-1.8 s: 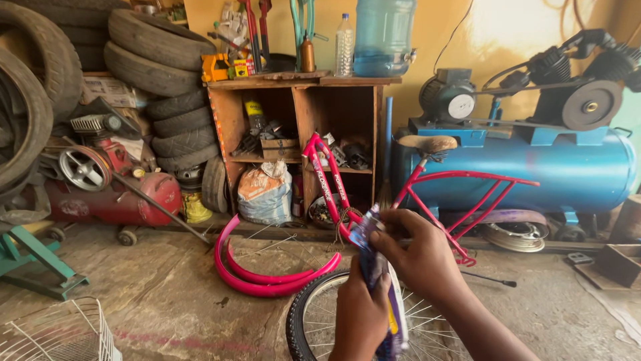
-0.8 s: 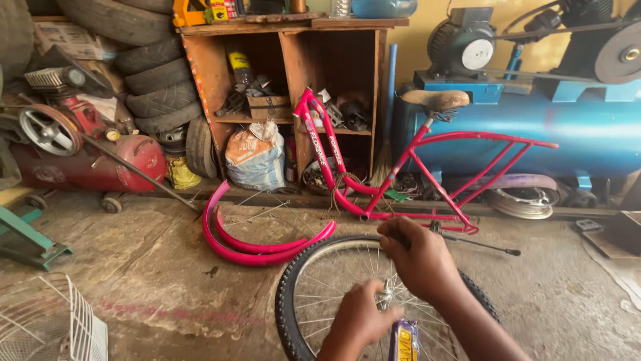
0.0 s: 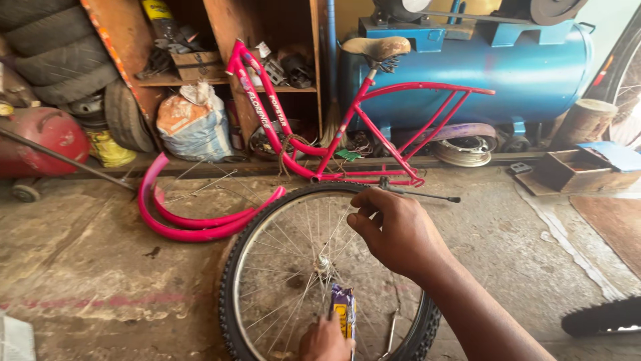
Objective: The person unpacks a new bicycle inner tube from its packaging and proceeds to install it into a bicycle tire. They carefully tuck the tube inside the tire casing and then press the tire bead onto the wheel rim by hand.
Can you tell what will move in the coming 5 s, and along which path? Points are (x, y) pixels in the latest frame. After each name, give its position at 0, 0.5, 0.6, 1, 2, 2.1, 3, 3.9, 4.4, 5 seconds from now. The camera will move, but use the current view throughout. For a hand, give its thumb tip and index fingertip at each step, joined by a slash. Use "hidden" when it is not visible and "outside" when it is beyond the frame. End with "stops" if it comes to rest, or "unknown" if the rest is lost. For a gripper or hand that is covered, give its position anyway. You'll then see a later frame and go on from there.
purple plastic tube wrapper: (343, 313) (352, 319) (350, 318) (362, 227) (372, 221) (370, 220) (373, 245) (383, 245) (383, 260) (385, 249)
left hand: (352, 344)/(332, 315) (370, 339)/(349, 321) (371, 337)/(351, 319) (361, 247)/(360, 223) (381, 192)/(389, 179) (375, 194)/(383, 181) (361, 182)/(362, 182) (371, 200)/(371, 187) (372, 206)/(365, 205) (381, 206)/(370, 206)
right hand: (351, 219)/(358, 203) (387, 212)/(395, 196) (389, 213)/(398, 197) (396, 186)/(402, 176) (395, 185)/(393, 177) (391, 185)/(391, 180) (385, 183)/(389, 178) (388, 181)/(383, 178) (383, 187)/(377, 188) (394, 177)/(383, 177)

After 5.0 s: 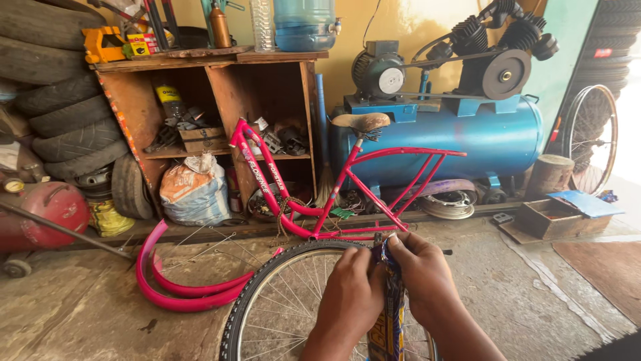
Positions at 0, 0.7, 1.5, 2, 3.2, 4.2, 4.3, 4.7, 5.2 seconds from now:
purple plastic tube wrapper: (389, 306) (397, 342) (388, 331) (388, 322) (382, 287) (388, 295) (382, 284) (355, 284) (363, 290)
left hand: (381, 265)/(371, 265) (395, 266)/(390, 270) (379, 265)/(365, 262) (392, 275)/(388, 281) (379, 269)/(372, 235) (381, 261)/(349, 237) (374, 266)/(348, 234) (368, 255)/(329, 213) (344, 247)/(332, 240)
right hand: (390, 238)/(379, 237) (391, 240)/(379, 247) (376, 239)/(366, 246) (388, 242)/(377, 245) (383, 240)/(388, 255) (420, 219)/(413, 229) (441, 218)/(433, 228) (390, 225)/(396, 210) (353, 275)/(359, 246)

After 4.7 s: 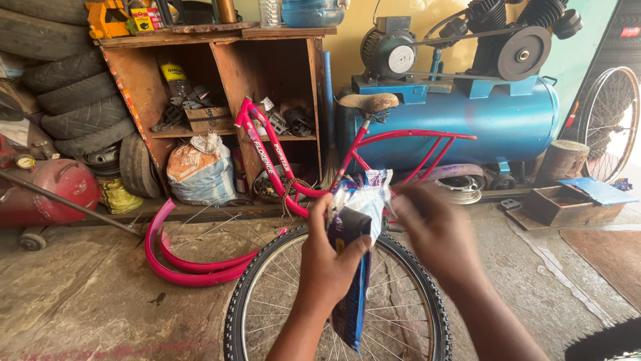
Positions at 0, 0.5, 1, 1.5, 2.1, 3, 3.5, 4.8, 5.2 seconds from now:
purple plastic tube wrapper: (357, 263) (364, 268) (360, 221) (356, 216) (298, 222) (345, 216) (324, 201) (317, 208) (348, 187)
black rubber inner tube: (350, 227) (368, 238) (421, 193) (434, 197) (420, 197) (369, 271) (354, 261) (342, 257) (351, 260)
left hand: (370, 234)/(332, 192) (347, 226)/(335, 220) (322, 240)/(320, 237) (301, 236)/(305, 236) (241, 237)/(247, 236) (340, 230)/(335, 228) (321, 219)/(311, 215) (311, 219)/(302, 214) (327, 210)/(322, 200)
right hand: (394, 205)/(400, 190) (355, 253)/(362, 226) (443, 186)/(433, 186) (462, 189)/(446, 188) (491, 176)/(474, 173) (396, 203)/(398, 199) (364, 230)/(367, 211) (398, 214)/(391, 227) (408, 218)/(397, 230)

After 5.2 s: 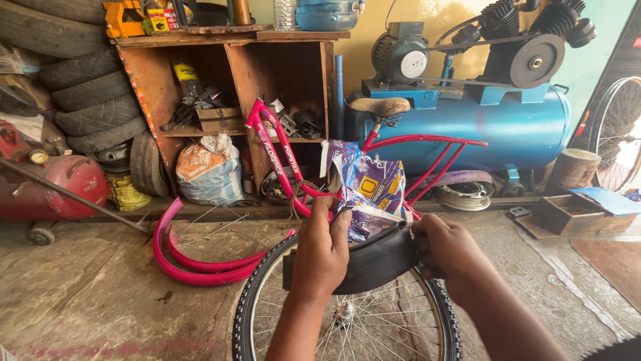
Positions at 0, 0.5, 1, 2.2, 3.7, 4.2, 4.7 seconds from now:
purple plastic tube wrapper: (366, 189) (342, 209) (304, 213) (259, 218) (374, 237) (356, 217) (397, 240)
black rubber inner tube: (366, 263) (312, 247) (272, 256) (304, 242) hidden hidden hidden
thin black rubber band: hidden hidden (330, 291) (407, 278) hidden hidden hidden
left hand: (344, 211)/(339, 201) (285, 221)/(293, 216) (261, 242)/(268, 242) (260, 231)/(253, 235) (368, 228)/(376, 216) (338, 214)/(329, 204) (369, 227)/(379, 226)
right hand: (423, 222)/(411, 234) (430, 222)/(427, 218) (330, 304)/(322, 285) (419, 264)/(421, 260) (406, 232)/(393, 226) (405, 224)/(405, 205) (411, 229)/(402, 209)

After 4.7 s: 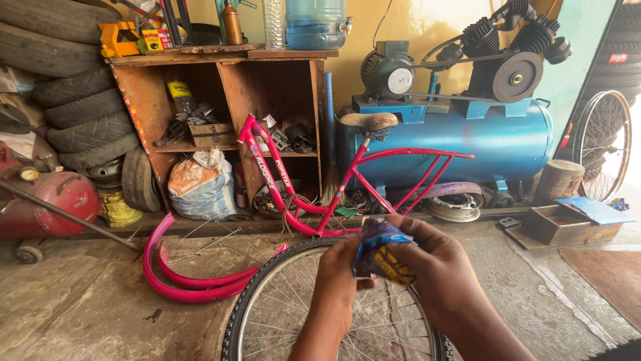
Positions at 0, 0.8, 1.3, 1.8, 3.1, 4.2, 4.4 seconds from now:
purple plastic tube wrapper: (383, 253) (351, 232) (362, 237) (351, 231) (372, 249) (514, 160) hidden
thin black rubber band: hidden (396, 234) (394, 241) (389, 246) hidden hidden hidden
left hand: (356, 241)/(366, 240) (357, 233)/(357, 223) (353, 234)/(371, 225) (342, 228)/(357, 218) (378, 259)/(375, 233) (362, 307)/(359, 290) (368, 297)/(359, 287)
right hand: (394, 242)/(386, 222) (426, 225)/(408, 230) (396, 250)/(392, 241) (397, 249)/(397, 236) (385, 252)/(380, 229) (529, 221)/(558, 218) (479, 243)/(497, 228)

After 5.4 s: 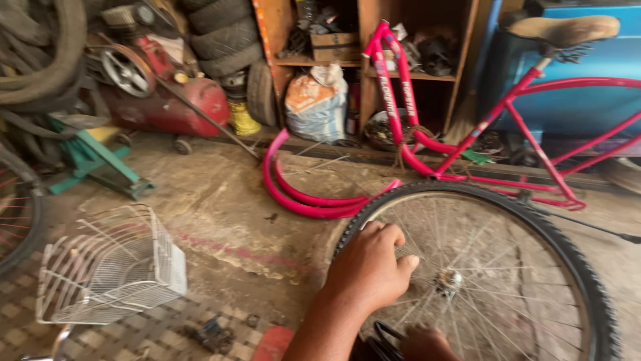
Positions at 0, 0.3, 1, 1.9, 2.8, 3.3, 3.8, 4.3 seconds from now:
black rubber inner tube: (381, 343) (402, 314) (484, 230) (516, 244) (465, 227) (475, 242) (461, 226) (456, 226)
left hand: (414, 260)/(396, 242) (382, 249)/(365, 232) (475, 226)/(454, 191) (466, 176)/(541, 183) (461, 185)/(476, 207) (475, 190)/(488, 205) (482, 189)/(470, 158) (483, 189)/(473, 159)
right hand: (409, 359)/(404, 338) (401, 284)/(403, 262) (517, 177)/(506, 115) (567, 169)/(536, 163) (498, 198)/(494, 185) (488, 200)/(488, 177) (528, 175)/(493, 201) (513, 186)/(498, 207)

